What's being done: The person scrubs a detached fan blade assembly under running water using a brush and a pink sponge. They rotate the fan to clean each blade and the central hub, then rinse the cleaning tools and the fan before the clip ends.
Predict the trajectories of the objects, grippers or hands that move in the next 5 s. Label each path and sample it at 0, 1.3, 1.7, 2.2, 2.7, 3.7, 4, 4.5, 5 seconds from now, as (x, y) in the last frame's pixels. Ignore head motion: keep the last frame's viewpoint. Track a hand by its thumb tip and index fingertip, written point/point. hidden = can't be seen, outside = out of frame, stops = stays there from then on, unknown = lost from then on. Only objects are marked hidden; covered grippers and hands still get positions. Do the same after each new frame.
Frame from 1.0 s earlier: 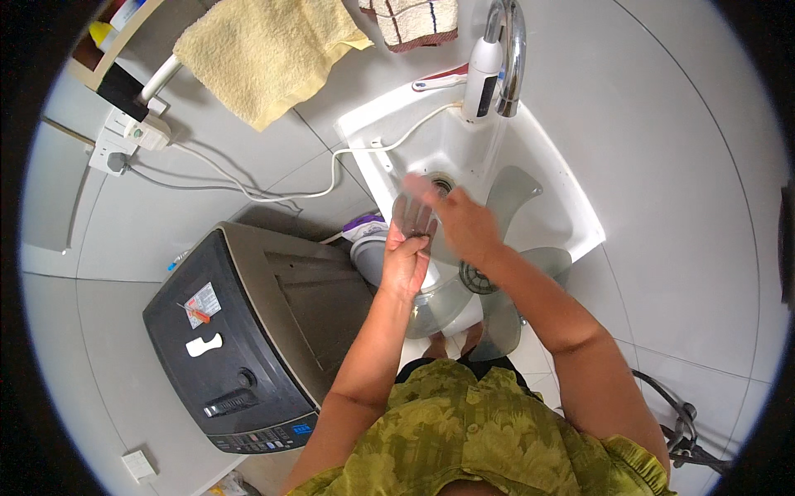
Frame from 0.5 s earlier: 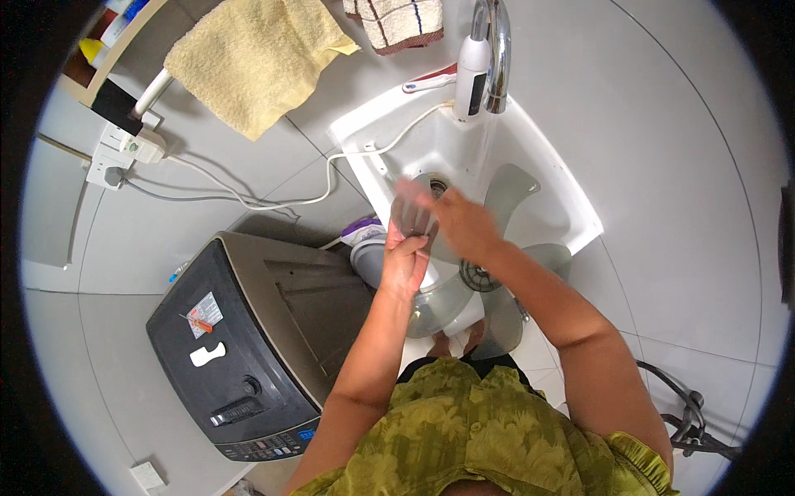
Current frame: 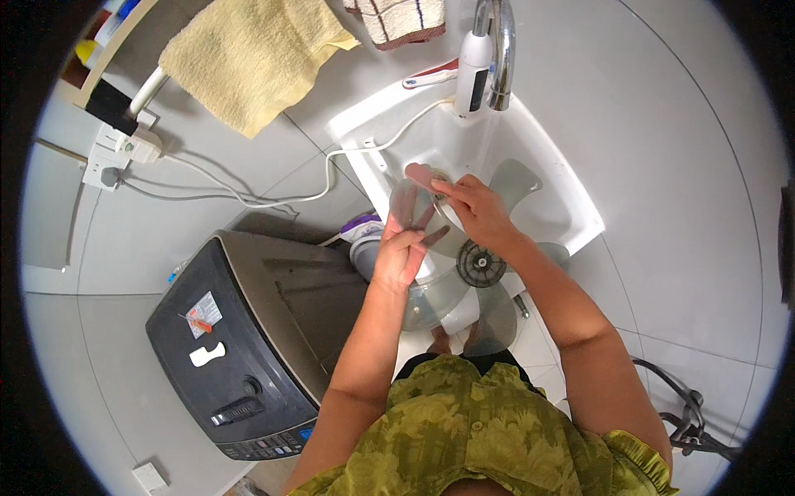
translucent gray fan blade assembly: (481, 263) (500, 263) (501, 261) (503, 262) (500, 256) (502, 255) (505, 252) (480, 271) (502, 272)
pink scrub brush: (426, 180) (408, 218) (432, 190) (428, 195) (430, 208) (436, 213) (434, 185) (472, 224) (507, 234)
left hand: (424, 238)/(411, 188) (437, 256)/(417, 202) (434, 259)/(410, 210) (440, 256)/(412, 210) (436, 255)/(408, 211) (440, 249)/(411, 204) (438, 250)/(410, 210) (386, 251)/(392, 239) (425, 214)/(429, 207)
right hand: (449, 211)/(432, 193) (440, 239)/(428, 213) (444, 226)/(436, 194) (443, 234)/(435, 204) (445, 246)/(440, 216) (447, 247)/(444, 219) (454, 211)/(448, 187) (486, 247)/(491, 235) (522, 255)/(520, 248)

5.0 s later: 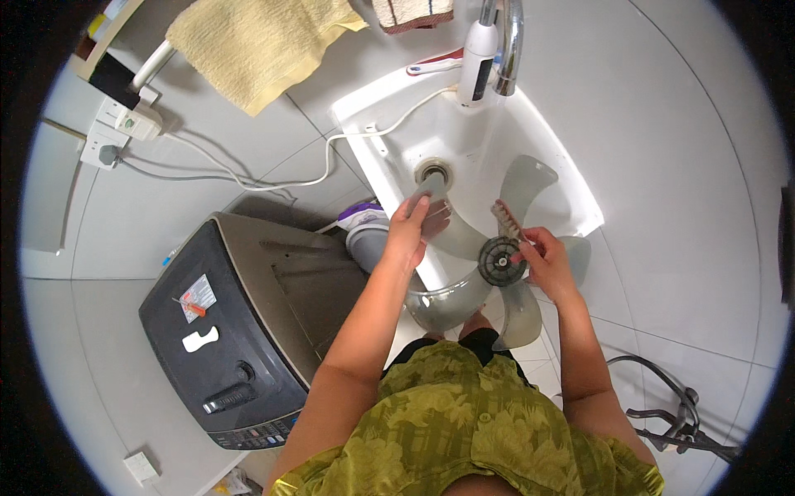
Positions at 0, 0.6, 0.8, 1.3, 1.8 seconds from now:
translucent gray fan blade assembly: (502, 260) (516, 249) (516, 246) (505, 250) (511, 251)
pink scrub brush: (508, 222) (542, 221) (542, 217) (529, 214) (531, 209)
left hand: (426, 199)/(430, 193) (471, 168)/(463, 144) (472, 170)/(481, 156) (459, 189)/(449, 173) (464, 201)/(474, 194)
right hand: (523, 243)/(520, 237) (549, 248)/(545, 243) (550, 242)/(545, 238) (538, 235)/(533, 233) (542, 230)/(537, 227)

